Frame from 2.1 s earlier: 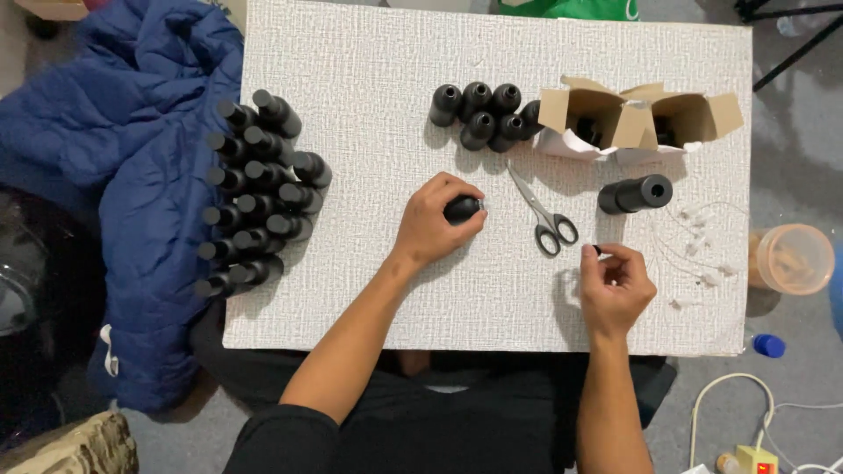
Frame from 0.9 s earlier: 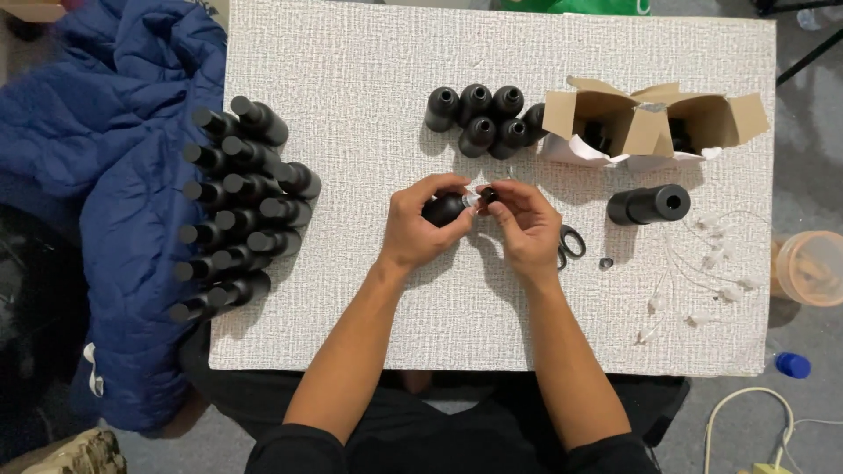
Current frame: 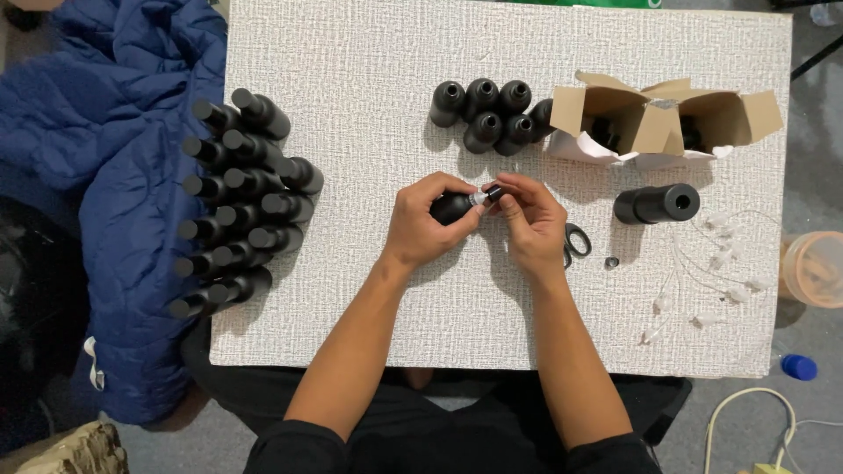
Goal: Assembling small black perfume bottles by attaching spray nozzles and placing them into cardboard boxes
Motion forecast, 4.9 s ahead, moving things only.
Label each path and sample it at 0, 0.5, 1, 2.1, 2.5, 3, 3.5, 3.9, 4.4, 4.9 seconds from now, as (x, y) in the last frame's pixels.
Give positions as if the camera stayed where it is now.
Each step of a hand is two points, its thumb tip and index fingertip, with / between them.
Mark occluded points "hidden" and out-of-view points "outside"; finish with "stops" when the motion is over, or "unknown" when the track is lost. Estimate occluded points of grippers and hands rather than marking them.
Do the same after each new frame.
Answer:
small black perfume bottle: (450, 208) (451, 207) (449, 207) (453, 213) (449, 209) (446, 212) (443, 214) (438, 210) (432, 211) (431, 210)
small black collar ring: (494, 194) (495, 194) (493, 194) (489, 200) (490, 201) (483, 209) (481, 209) (475, 206) (470, 207) (468, 206)
black cylindrical pressing tool: (657, 204) (657, 204) (657, 204) (657, 204) (657, 204) (657, 204) (657, 204) (657, 204) (653, 207) (530, 190)
left hand: (481, 208)/(474, 194) (480, 207)/(473, 193) (481, 207)/(469, 196) (481, 221)/(472, 200) (482, 218)/(475, 188) (476, 220)/(470, 203) (477, 219)/(470, 206) (467, 219)/(462, 197) (461, 221)/(457, 197) (462, 217)/(455, 202)
right hand: (503, 193)/(500, 176) (506, 190)/(496, 178) (502, 193)/(498, 179) (492, 207)/(495, 201) (490, 207)/(496, 199) (478, 214)/(487, 209) (475, 214)/(484, 200) (674, 198)/(680, 196) (630, 203)/(678, 185) (525, 178)/(549, 165)

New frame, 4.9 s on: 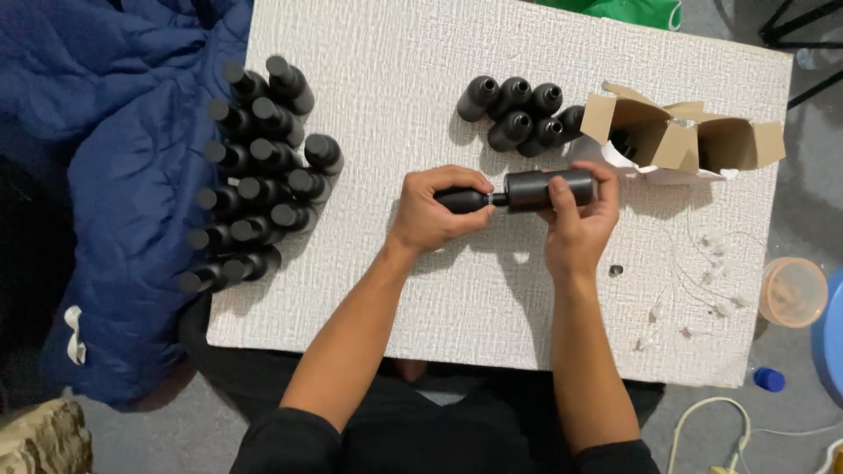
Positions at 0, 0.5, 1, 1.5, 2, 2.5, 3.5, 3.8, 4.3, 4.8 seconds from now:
small black perfume bottle: (461, 200) (468, 205) (464, 225) (469, 225) (474, 223) (476, 226) (474, 220) (474, 212) (491, 210) (499, 200)
small black collar ring: (499, 199) hidden hidden hidden hidden hidden (504, 228) (506, 215) (518, 204) (507, 190)
black cylindrical pressing tool: (551, 190) (542, 207) (534, 240) (533, 247) (535, 243) (529, 242) (548, 237) (554, 219) (655, 215) (654, 202)
left hand: (492, 210)/(487, 194) (496, 217)/(495, 198) (479, 208)/(471, 218) (455, 195)/(491, 220) (467, 187)/(514, 179) (479, 193)/(510, 197) (491, 210)/(499, 192) (499, 223)/(497, 197) (510, 224)/(510, 198) (501, 208)/(512, 182)
right hand: (559, 177)/(581, 166) (551, 195)/(569, 184) (532, 240)/(558, 223) (534, 244)/(567, 248) (556, 234)/(518, 225) (536, 234)/(517, 231) (618, 220)/(552, 232) (566, 231)/(578, 190) (686, 235)/(702, 214) (640, 189)/(686, 186)

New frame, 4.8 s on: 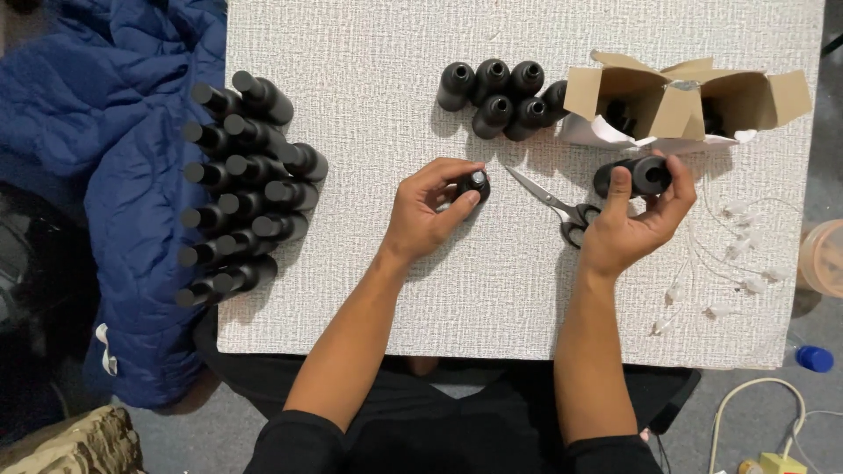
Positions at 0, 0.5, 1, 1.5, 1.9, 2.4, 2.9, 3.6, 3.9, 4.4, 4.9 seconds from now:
small black perfume bottle: (470, 191) (459, 199) (463, 208) (472, 205) (478, 209) (483, 210) (477, 209) (479, 213) (473, 196) (462, 196) (455, 200)
small black spray nozzle head: (619, 254) (619, 254) (619, 254) (619, 254) (619, 254) (619, 254) (619, 254) (619, 254) (619, 254) (619, 254) (567, 218)
left hand: (474, 199)/(482, 172) (453, 181)/(475, 163) (456, 177)/(485, 169) (467, 179)/(484, 165) (482, 197)/(480, 175) (469, 188)/(476, 174) (492, 215)/(482, 177) (472, 196)/(485, 177) (480, 197)/(483, 165) (464, 199)/(481, 161) (476, 203)/(484, 173)
right hand: (619, 166)/(667, 159) (621, 168)/(668, 161) (609, 195)/(630, 197) (451, 225)/(497, 171) (456, 226)/(498, 183) (455, 224)/(491, 186) (458, 225)/(497, 189) (479, 219)/(472, 195) (483, 216)/(492, 181) (609, 249)/(625, 232) (567, 202)/(576, 189)

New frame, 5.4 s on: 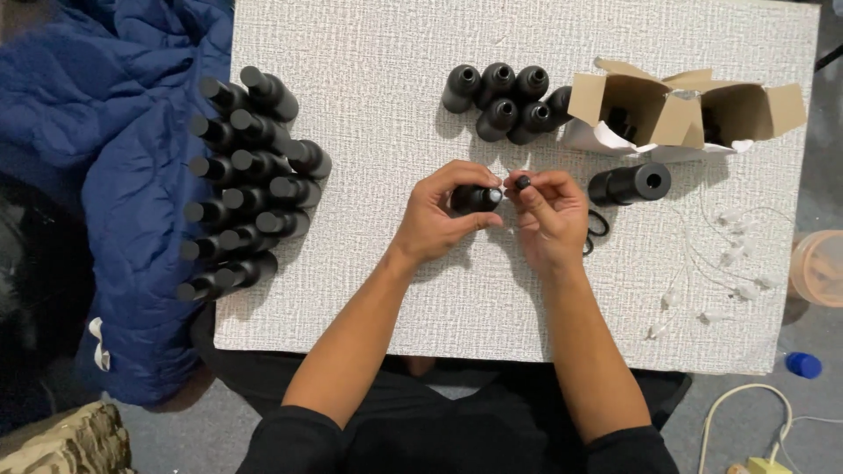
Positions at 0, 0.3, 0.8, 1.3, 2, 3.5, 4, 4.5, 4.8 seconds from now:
small black perfume bottle: (470, 199) (471, 197) (471, 201) (472, 203) (475, 206) (478, 218) stops
small black spray nozzle head: (523, 182) (527, 178) (520, 184) (516, 187) (516, 195) (497, 179) stops
left hand: (505, 224)/(498, 187) (504, 217)/(494, 178) (507, 218)/(498, 183) (508, 218)/(502, 185) (510, 221)/(503, 191) (476, 178)/(494, 172) stops
right hand: (527, 188)/(537, 182) (531, 179)/(537, 178) (524, 187)/(534, 182) (514, 192)/(525, 187) (513, 198)/(522, 193) (450, 239)/(495, 172) (450, 240)/(491, 173) stops

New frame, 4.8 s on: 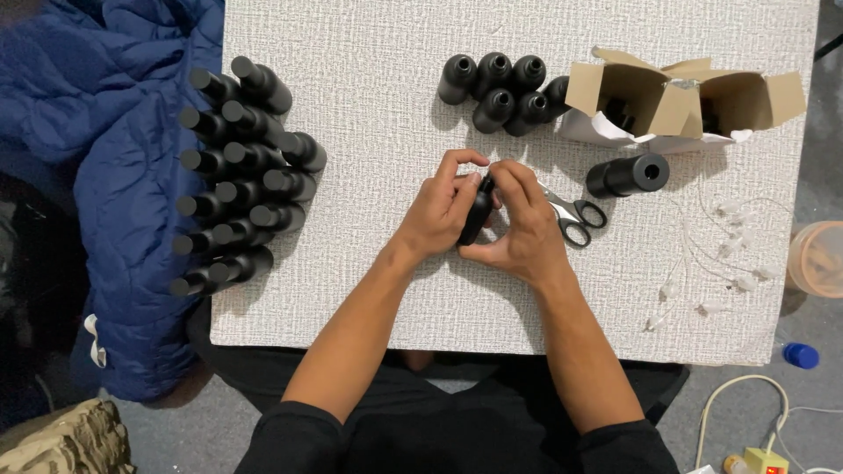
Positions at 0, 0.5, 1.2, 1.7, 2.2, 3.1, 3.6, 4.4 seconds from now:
small black perfume bottle: (476, 215) (476, 214) (475, 221) (481, 212) (479, 211) (484, 197) (521, 216) (526, 215)
small black collar ring: (487, 184) (489, 184) (492, 189) (495, 186) (494, 184) (506, 180) (550, 196) (549, 194)
small black spray nozzle head: (490, 178) (492, 178) (496, 180) (500, 178) (498, 178) (514, 172) (558, 189) (557, 186)
left hand: (477, 177)/(492, 165) (475, 174)/(487, 165) (478, 178)/(488, 161) (499, 209)/(490, 162) (500, 208)/(490, 166) (503, 205)/(500, 172) (454, 165)/(478, 148) (459, 166)/(482, 157)
right hand: (445, 240)/(487, 171) (444, 240)/(490, 174) (445, 241)/(492, 167) (451, 232)/(495, 170) (452, 229)/(493, 171) (487, 217)/(499, 161) (536, 198)/(523, 188) (588, 174)/(508, 214)

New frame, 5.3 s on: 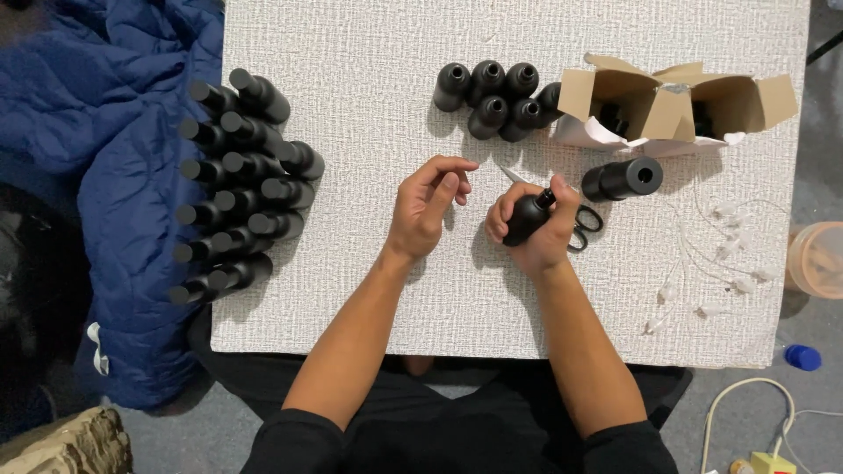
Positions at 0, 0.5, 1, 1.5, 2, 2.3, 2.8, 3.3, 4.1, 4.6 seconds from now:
small black perfume bottle: (526, 219) (523, 218) (523, 219) (522, 220) (501, 197) (481, 197) (477, 195) (464, 175) (452, 189) (452, 187)
small black collar ring: (544, 199) (544, 200) (544, 200) (542, 202) (524, 172) (513, 181) (508, 180) (501, 180) (478, 175) (471, 166)
small black spray nozzle head: (551, 194) (551, 193) (550, 193) (547, 197) (532, 166) (523, 176) (518, 176) (512, 181) (487, 170) (480, 159)
left hand: (456, 175)/(478, 168) (454, 172)/(476, 168) (455, 172)/(477, 168) (458, 175)/(475, 168) (508, 230)/(497, 172) (495, 215)/(494, 168) (492, 215)/(490, 165) (481, 198)/(455, 142) (438, 162)/(455, 171) (441, 164)/(457, 159)
right hand: (564, 176)/(510, 219) (565, 175)/(508, 214) (566, 177)/(507, 218) (560, 177)/(507, 217) (534, 176)/(499, 159) (527, 186)/(513, 170) (514, 180)/(512, 160) (511, 180)/(507, 176) (535, 188)/(540, 166) (745, 107)/(748, 98)

